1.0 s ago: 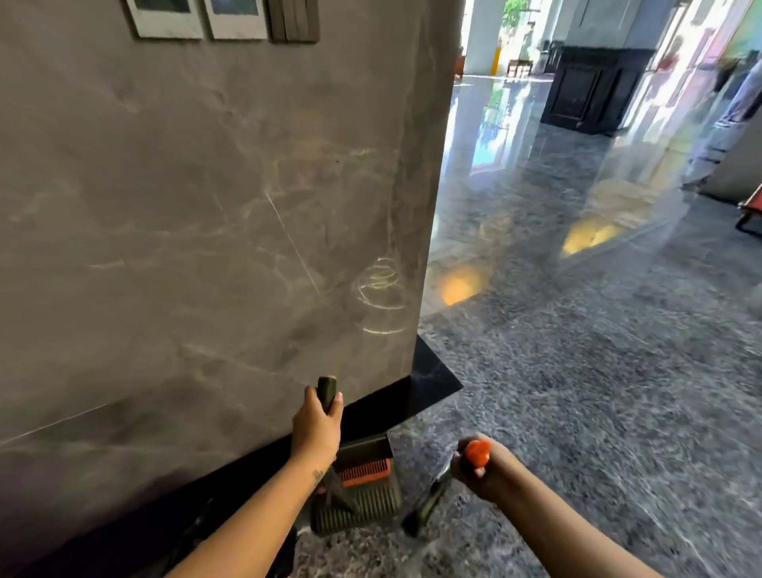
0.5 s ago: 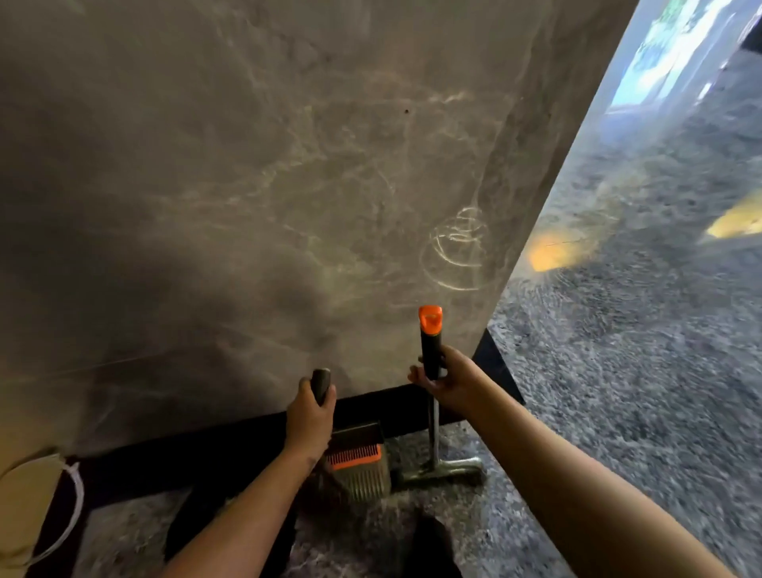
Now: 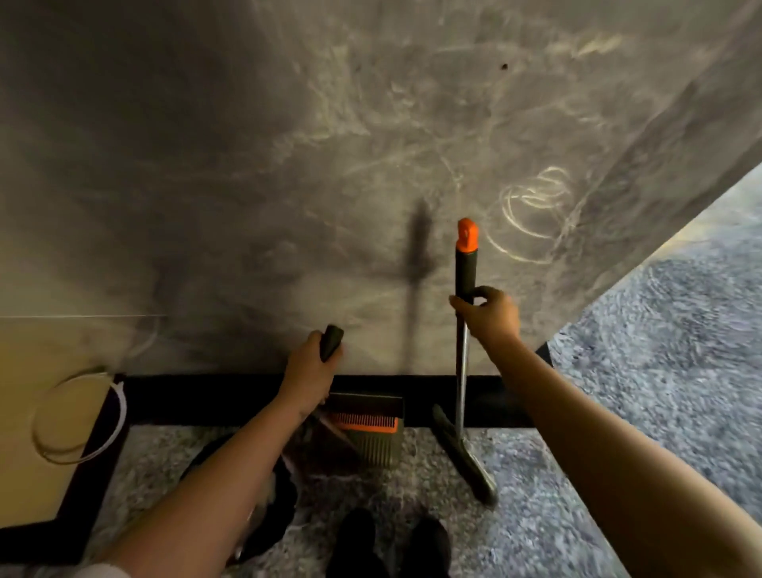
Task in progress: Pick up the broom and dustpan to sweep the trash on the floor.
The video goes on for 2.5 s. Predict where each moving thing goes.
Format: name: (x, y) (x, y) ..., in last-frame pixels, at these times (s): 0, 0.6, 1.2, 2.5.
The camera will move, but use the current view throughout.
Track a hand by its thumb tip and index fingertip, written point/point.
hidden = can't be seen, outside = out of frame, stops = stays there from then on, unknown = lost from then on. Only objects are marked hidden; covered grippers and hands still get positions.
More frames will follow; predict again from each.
broom with orange-tipped handle: (462, 364) (477, 331) (466, 337) (467, 339)
green long-handled dustpan with orange comb: (360, 429) (355, 407) (350, 415) (340, 408)
left hand: (340, 345)/(332, 347) (341, 315)/(333, 323) (343, 307)/(334, 316) (333, 321)/(326, 304)
right hand: (455, 298)/(467, 293) (495, 222)/(506, 201) (478, 228)/(485, 200) (475, 227)/(482, 192)

